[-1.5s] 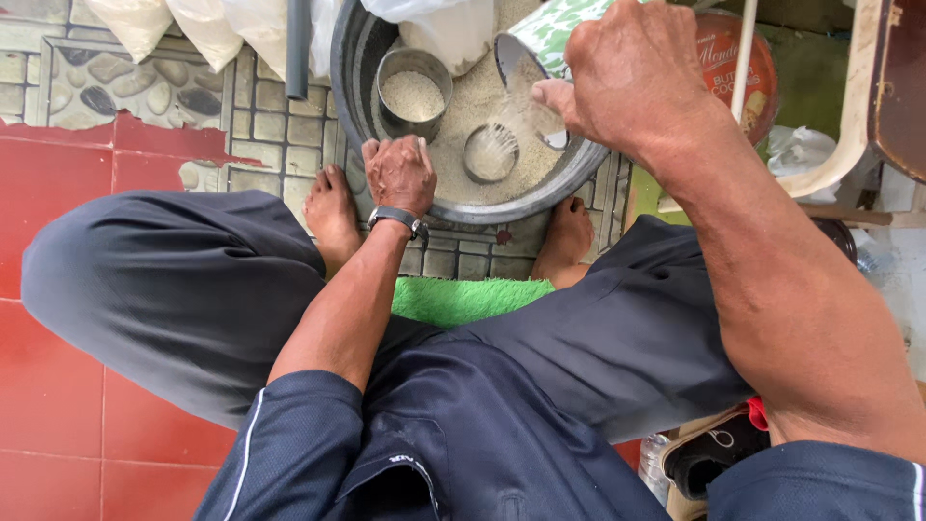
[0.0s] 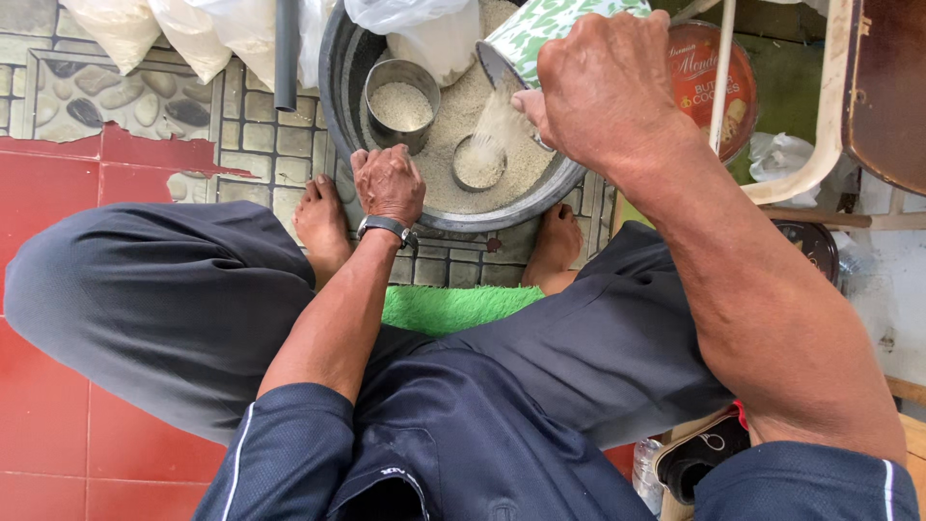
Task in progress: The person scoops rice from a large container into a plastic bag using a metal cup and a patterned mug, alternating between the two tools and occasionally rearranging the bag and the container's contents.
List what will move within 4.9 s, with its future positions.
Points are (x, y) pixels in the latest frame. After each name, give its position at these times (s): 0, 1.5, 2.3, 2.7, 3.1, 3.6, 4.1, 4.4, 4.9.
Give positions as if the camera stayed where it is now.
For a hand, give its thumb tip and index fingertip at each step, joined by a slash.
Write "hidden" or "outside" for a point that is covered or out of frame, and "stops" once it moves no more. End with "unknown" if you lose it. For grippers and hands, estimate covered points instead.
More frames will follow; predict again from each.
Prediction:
green patterned enamel mug: (535, 41) (556, 50) (520, 78) (520, 79) (520, 63) stops
gray plastic pipe: (287, 49) (287, 49) (287, 49) (277, 42) (286, 42) (470, 136) (465, 132) (465, 144) (472, 171)
left hand: (407, 160)/(409, 166) (403, 167)/(405, 164) (287, 113)/(261, 111) (275, 92)/(282, 99) (268, 88)/(260, 71) (405, 151)/(405, 136) (405, 142)/(386, 143) (410, 146)/(399, 153) (415, 171)/(414, 173)
right hand: (511, 101)/(574, 85) (575, 29)/(621, 43) (557, 68)/(552, 91) (543, 65)/(556, 106) outside (532, 117)/(537, 109) (527, 106)/(529, 113) (526, 125)/(535, 131) (518, 161)/(546, 155)

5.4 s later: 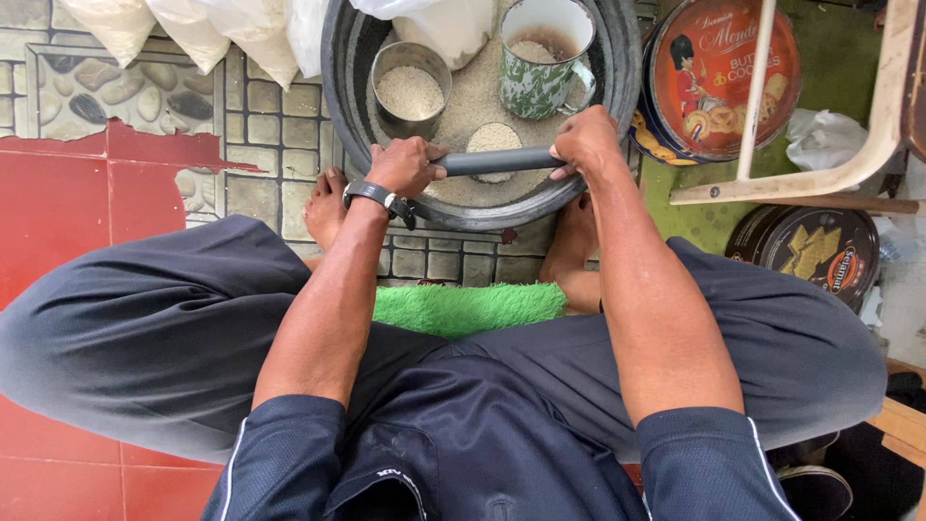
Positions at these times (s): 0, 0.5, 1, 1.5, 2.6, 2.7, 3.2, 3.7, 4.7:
narrow metal cup: (493, 148) (493, 148) (493, 148) (490, 156) (503, 121) (506, 113) (511, 118) (515, 100) (534, 91)
wide metal cup: (409, 87) (409, 87) (409, 87) (409, 87) (409, 87) (409, 87) (409, 87) (417, 91) (458, 117)
gray plastic pipe: (496, 161) (505, 160) (338, 45) (287, 29) (269, 25) stops
left hand: (445, 172)/(451, 154) (454, 182)/(454, 167) (338, 116)/(347, 94) (314, 94)/(301, 97) (470, 109)/(468, 143) (477, 96)/(481, 115) (483, 91)/(499, 109) (390, 51)/(383, 79) (424, 131)/(426, 121)
right hand: (553, 153)/(551, 147) (564, 138)/(560, 146) (533, 120)/(531, 122) (500, 161)/(516, 128) (485, 155)/(523, 101) (483, 149)/(525, 92) (530, 101)/(519, 109) (534, 82)/(525, 83) (540, 70)/(547, 75)

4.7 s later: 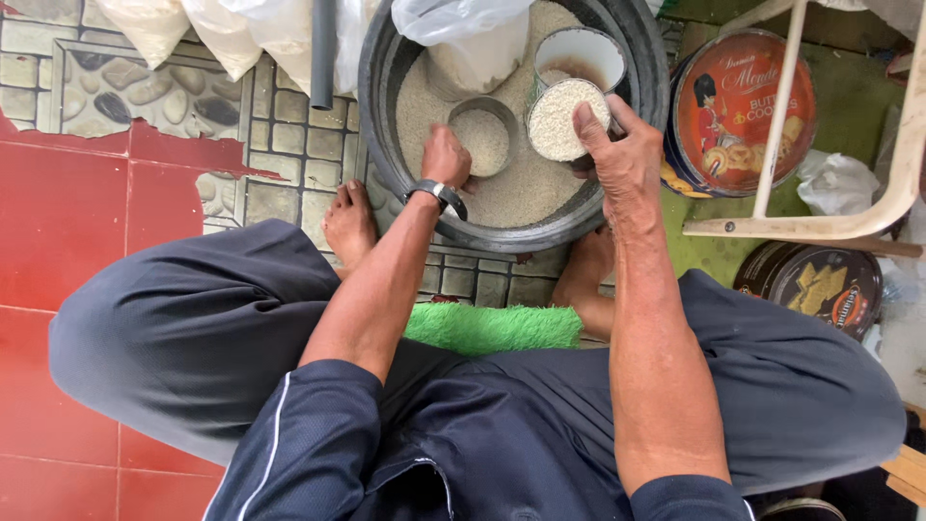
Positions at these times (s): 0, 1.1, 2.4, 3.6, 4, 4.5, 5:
narrow metal cup: (569, 123) (546, 91) (580, 50) (599, 37) (589, 38) (600, 35) (584, 40)
left hand: (446, 149)/(448, 138) (377, 126)/(360, 118) (384, 140)/(361, 119) stops
right hand: (578, 105)/(582, 109) (538, 74)/(597, 54) (547, 50)/(617, 13) (546, 42)/outside (535, 43)/outside (537, 38)/outside (517, 39)/outside

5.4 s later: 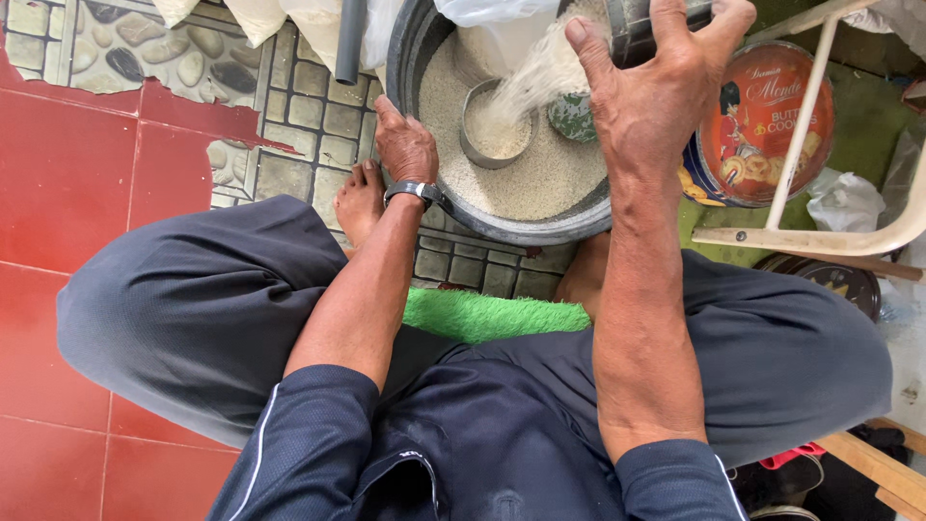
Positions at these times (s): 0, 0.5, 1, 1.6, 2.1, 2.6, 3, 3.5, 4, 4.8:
narrow metal cup: (637, 26) (653, 27) (639, 32) (649, 36) (639, 39) (629, 42) (626, 39) (631, 40) (624, 40) (614, 48)
right hand: (566, 25)/outside (575, 18)/outside (562, 17)/outside (579, 7)/outside (570, 9)/(657, 3) (564, 21)/(642, 1) outside/(632, 5) (570, 7)/(647, 44) outside/(640, 46) (562, 18)/(623, 23)

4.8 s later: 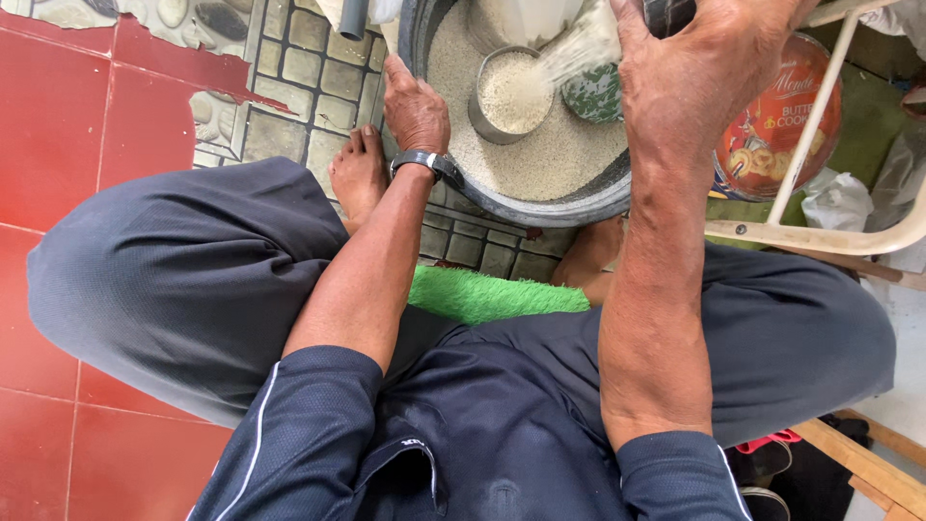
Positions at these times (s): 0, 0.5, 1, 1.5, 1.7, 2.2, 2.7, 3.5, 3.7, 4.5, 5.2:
narrow metal cup: (666, 16) (637, 6) (634, 5) (588, 17) (584, 20) (606, 17) (640, 34) (586, 145) (578, 142) (584, 130) (584, 130)
gray plastic pipe: (354, 17) (354, 17) (354, 17) (354, 17) (354, 17) (354, 17) (354, 17) outside outside (533, 63) (533, 53)
left hand: (416, 82)/(390, 55) (415, 82)/(392, 55) (416, 83)/(392, 54) (416, 84)/(394, 55) (417, 83)/(394, 56) (416, 83)/(397, 56) (417, 81)/(396, 57) (356, 16)/(330, 24) (360, 17)/(345, 9) (421, 90)/(438, 62) (465, 17)/(472, 8)
right hand: outside outside outside/(658, 1) (556, 24)/outside (551, 34)/outside (566, 33)/outside (599, 18)/outside (599, 131)/(630, 117) (608, 118)/(627, 104) (618, 45)/(599, 46) (603, 75)/(592, 91)

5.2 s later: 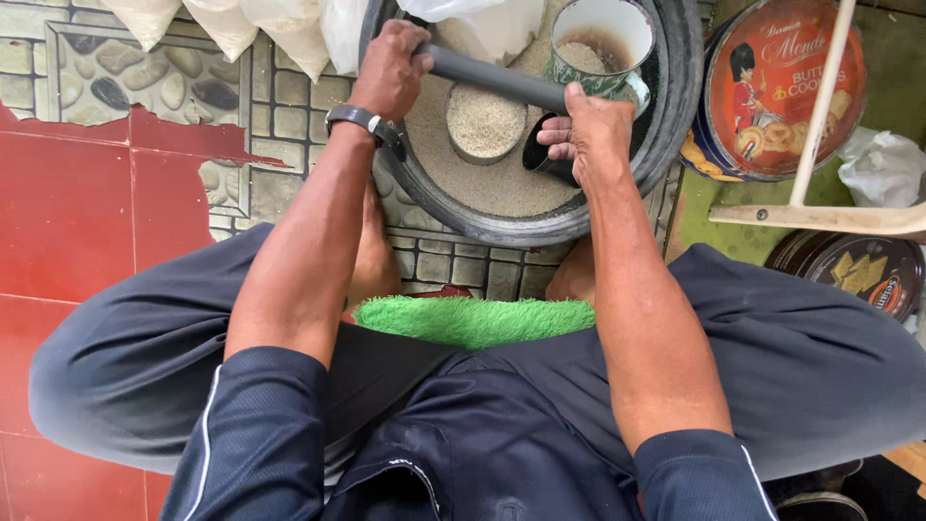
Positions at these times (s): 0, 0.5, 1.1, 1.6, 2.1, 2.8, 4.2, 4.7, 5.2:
gray plastic pipe: (495, 78) (492, 121) (504, 90) (327, 10) (325, 13) outside stops
translucent plastic bag with rice: (480, 22) (480, 22) (480, 22) (480, 22) (480, 22) outside (488, 20) (484, 34) (476, 23)
left hand: (426, 53)/(433, 43) (422, 96)/(429, 115) (433, 129)/(446, 103) (339, 57)/(331, 61) (327, 73)/(314, 81) outside/(411, 1) (464, 44)/(456, 62) (434, 64)/(440, 58) (426, 6)/(441, 11)
right hand: (570, 87)/(566, 102) (561, 120)/(563, 145) (581, 51)/(576, 103) (603, 56)/(587, 94) (543, 106)/(564, 85) outside (541, 32)/(547, 53) (554, 6)/(542, 14) (524, 31)/(514, 35)

